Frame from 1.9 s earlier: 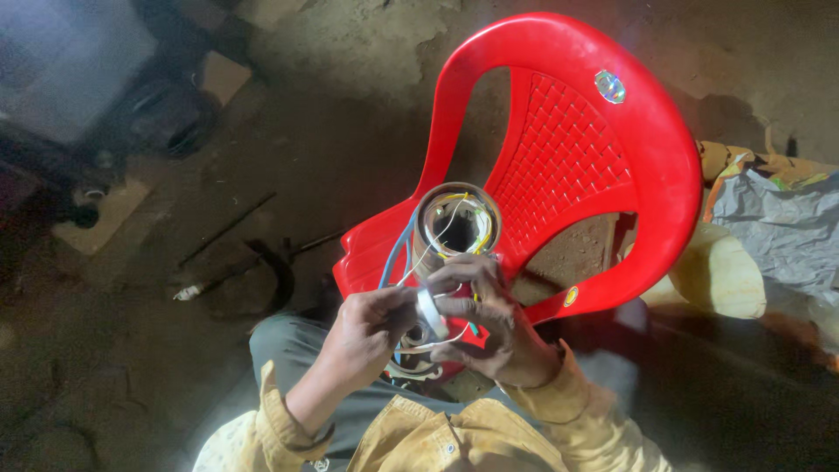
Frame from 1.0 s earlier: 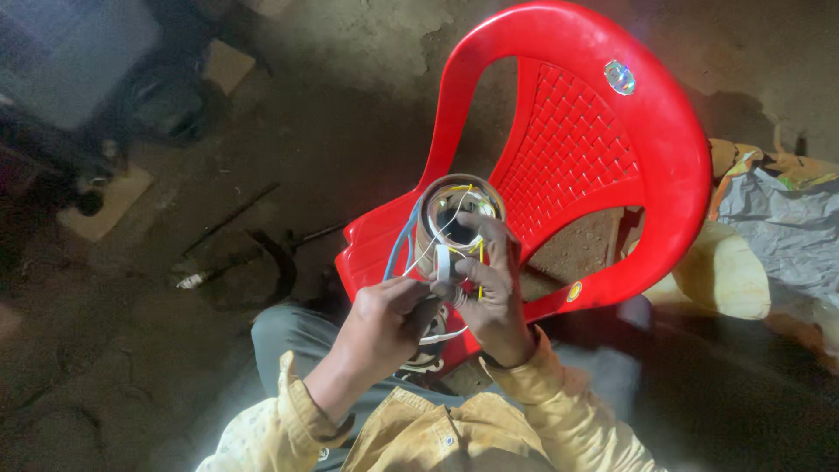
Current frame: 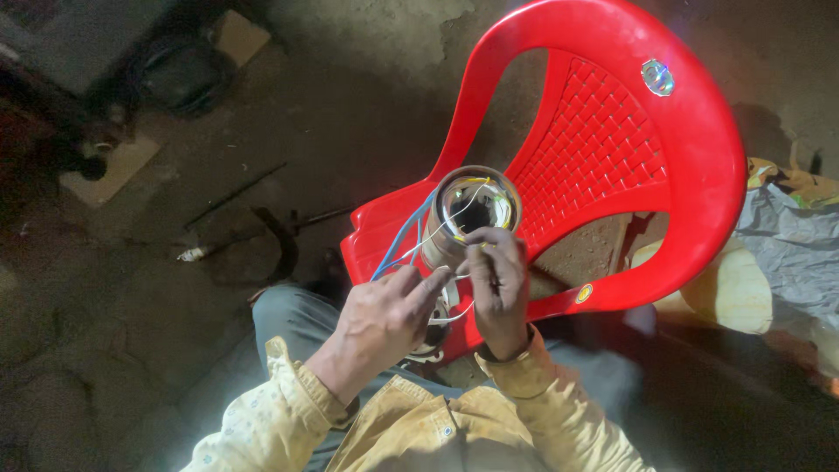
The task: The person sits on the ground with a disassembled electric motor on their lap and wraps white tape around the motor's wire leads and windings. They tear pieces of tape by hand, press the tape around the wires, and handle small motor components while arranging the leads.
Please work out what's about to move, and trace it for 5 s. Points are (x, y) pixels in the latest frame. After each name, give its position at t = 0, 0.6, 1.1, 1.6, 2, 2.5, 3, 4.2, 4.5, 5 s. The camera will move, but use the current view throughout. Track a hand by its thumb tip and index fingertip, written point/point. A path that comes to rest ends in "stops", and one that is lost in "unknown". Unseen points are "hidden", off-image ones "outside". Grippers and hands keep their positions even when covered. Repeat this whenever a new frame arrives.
white tape roll: (450, 291) (549, 147) hidden hidden hidden hidden hidden hidden hidden hidden
black rubber tape strip with translucent backing: hidden hidden hidden hidden hidden (429, 367) (390, 384) (286, 220) (280, 213) (257, 208)
white motor lead with taped splice: (427, 281) (432, 294) (421, 298) (403, 292) (403, 292) (403, 292) (403, 292) hidden hidden hidden
left hand: (427, 305)/(444, 274) (457, 319)/(460, 307) (428, 309)/(428, 295) (319, 346)/(318, 335) (317, 368)/(319, 362) (411, 368)/(412, 354) (384, 404)/(378, 392) (287, 174)/(295, 178) (267, 191)/(265, 189) (242, 216)/(243, 215)
right hand: (469, 255)/(460, 259) (515, 196)/(519, 163) (465, 327)/(472, 322) (483, 269)/(486, 264) (479, 252)/(483, 241) (448, 366)/(448, 346) (424, 392)/(413, 375) (257, 215)/(259, 220) (272, 219)/(275, 224) (256, 215)/(259, 219)

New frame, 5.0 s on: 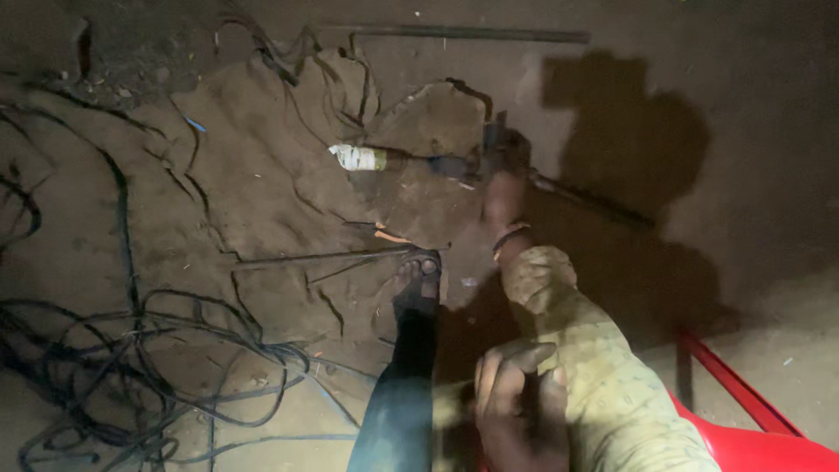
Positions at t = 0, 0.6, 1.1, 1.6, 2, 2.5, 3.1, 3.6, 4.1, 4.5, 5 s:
black rubber tape strip with translucent backing: (496, 134) (599, 362) (628, 364) (634, 368) (610, 353) (575, 353) (481, 338) (505, 327) (477, 177) (458, 183) (459, 184)
left hand: (557, 375)/(552, 356) (486, 397)/(532, 393) (582, 422)/(554, 352) (582, 412)/(570, 361) (525, 363)/(555, 366) (517, 359)/(530, 338) (478, 345)/(473, 334) (510, 347)/(507, 333) (466, 329)/(478, 318) (491, 326)/(500, 322) (502, 324)/(508, 320)
right hand: (486, 147)/(482, 154) (606, 377)/(595, 401) (629, 383)/(617, 393) (629, 380)/(618, 386) (614, 366)/(603, 372) (590, 352)/(574, 346) (504, 356)/(497, 345) (523, 318)/(518, 306) (495, 200)/(490, 206) (490, 191)/(500, 191) (499, 183)/(517, 182)

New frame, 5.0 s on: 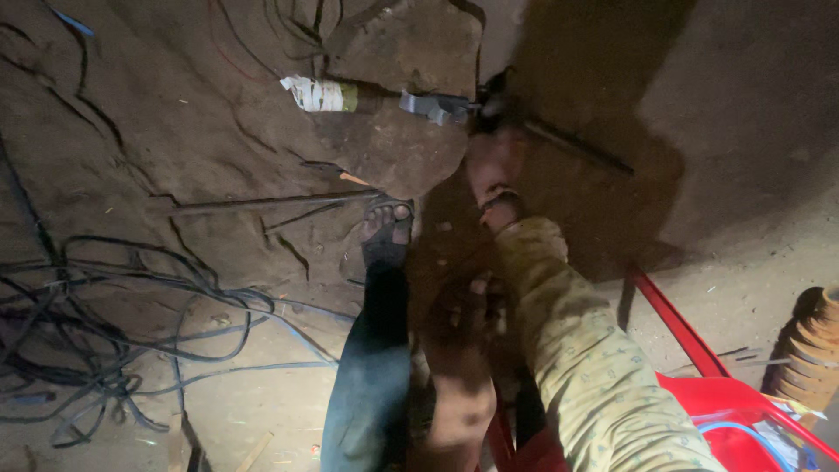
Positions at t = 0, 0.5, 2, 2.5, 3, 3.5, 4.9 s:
left hand: (484, 283)/(488, 276) (477, 288)/(473, 278) (479, 289)/(477, 277) (475, 290)/(469, 275) (476, 298)/(478, 283) (472, 295)/(475, 283) (475, 298)/(467, 278)
right hand: (480, 110)/(500, 109) (477, 113)/(495, 104) (465, 115)/(479, 112) (479, 107)/(492, 108) (476, 122)/(488, 124) (481, 124)/(498, 125) (481, 129)/(500, 124)

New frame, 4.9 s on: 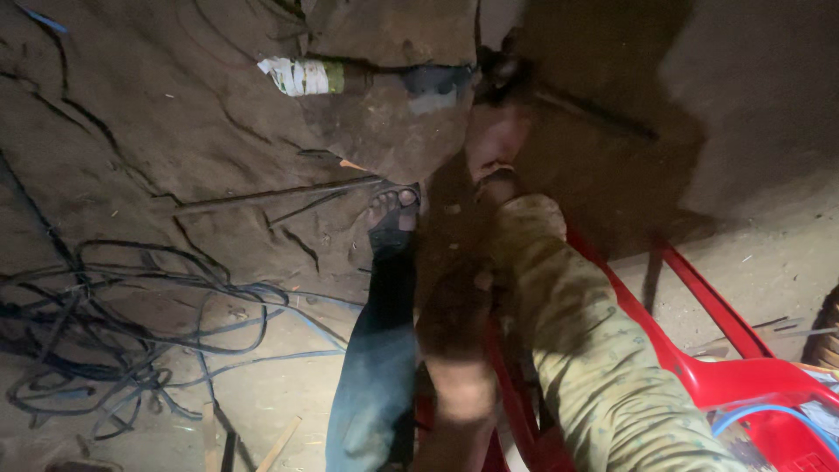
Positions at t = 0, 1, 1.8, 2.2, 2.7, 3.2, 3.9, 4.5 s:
black rubber tape strip with translucent backing: (437, 84) hidden outside outside outside outside outside outside
left hand: (486, 286)/(476, 264) (495, 289)/(505, 287) (729, 468)/(733, 435) outside outside outside outside outside
right hand: (489, 97)/(510, 90) (644, 187)/(652, 138) outside outside outside outside outside outside

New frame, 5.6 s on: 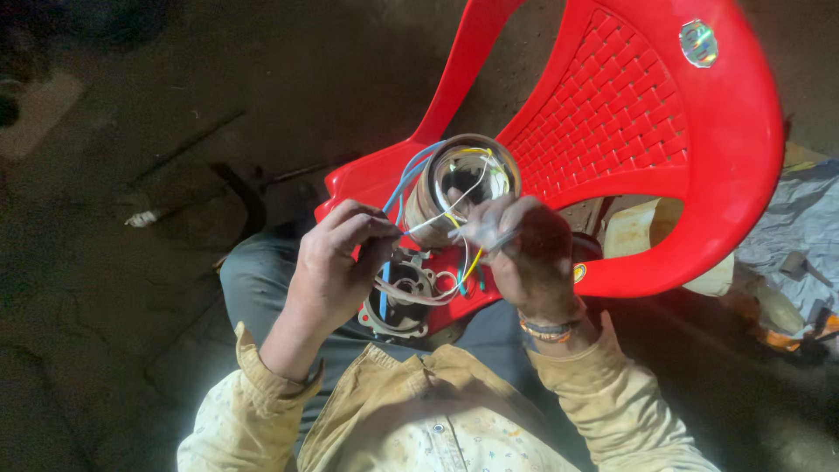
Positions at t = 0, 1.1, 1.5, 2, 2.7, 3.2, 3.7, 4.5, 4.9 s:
black rubber tape strip with translucent backing: (482, 237) (429, 241) (433, 245) (459, 241) (414, 177) (433, 228) (435, 175) (447, 261) (410, 172)
white motor lead with taped splice: (422, 226) (424, 228) (419, 225) (424, 219) (431, 210) (428, 225) (436, 214) (424, 223) (445, 219)
left hand: (390, 241)/(392, 229) (403, 251)/(412, 230) (409, 231)/(407, 221) (400, 251)/(414, 221) (415, 250)/(427, 213) (418, 229)/(423, 223) (422, 231)/(424, 213) (416, 232)/(421, 228) (417, 242)/(432, 216)
right hand: (513, 249)/(511, 236) (437, 235)/(428, 233) (434, 224)/(417, 214) (445, 233)/(445, 213) (424, 182)/(417, 175) (427, 233)/(422, 209) (415, 192)/(417, 177) (440, 238)/(432, 230) (412, 186)/(410, 188)

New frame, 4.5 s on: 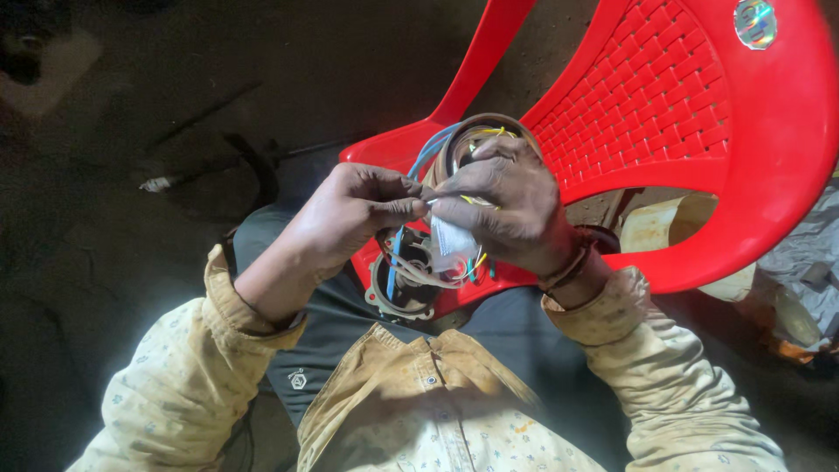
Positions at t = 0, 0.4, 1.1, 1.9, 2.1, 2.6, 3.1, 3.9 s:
black rubber tape strip with translucent backing: (451, 239) (420, 142) (467, 232) (444, 210) (455, 228) (420, 160) (442, 253) (423, 254)
white motor lead with taped splice: (431, 199) (453, 196) (438, 211) (442, 208) (435, 209) (448, 205) (436, 207) (433, 215)
left hand: (421, 208)/(428, 205) (422, 218)/(439, 190) (428, 218)/(440, 208) (426, 211)/(433, 208) (434, 216)/(443, 211) (426, 221)/(432, 201) (425, 214)/(434, 212) (424, 229)/(424, 211)
right hand: (446, 215)/(437, 204) (420, 158)/(418, 160) (434, 227)/(447, 199) (457, 199)/(439, 170) (445, 226)/(442, 198) (428, 169)/(417, 147) (445, 248)/(437, 227) (442, 229)/(425, 162)

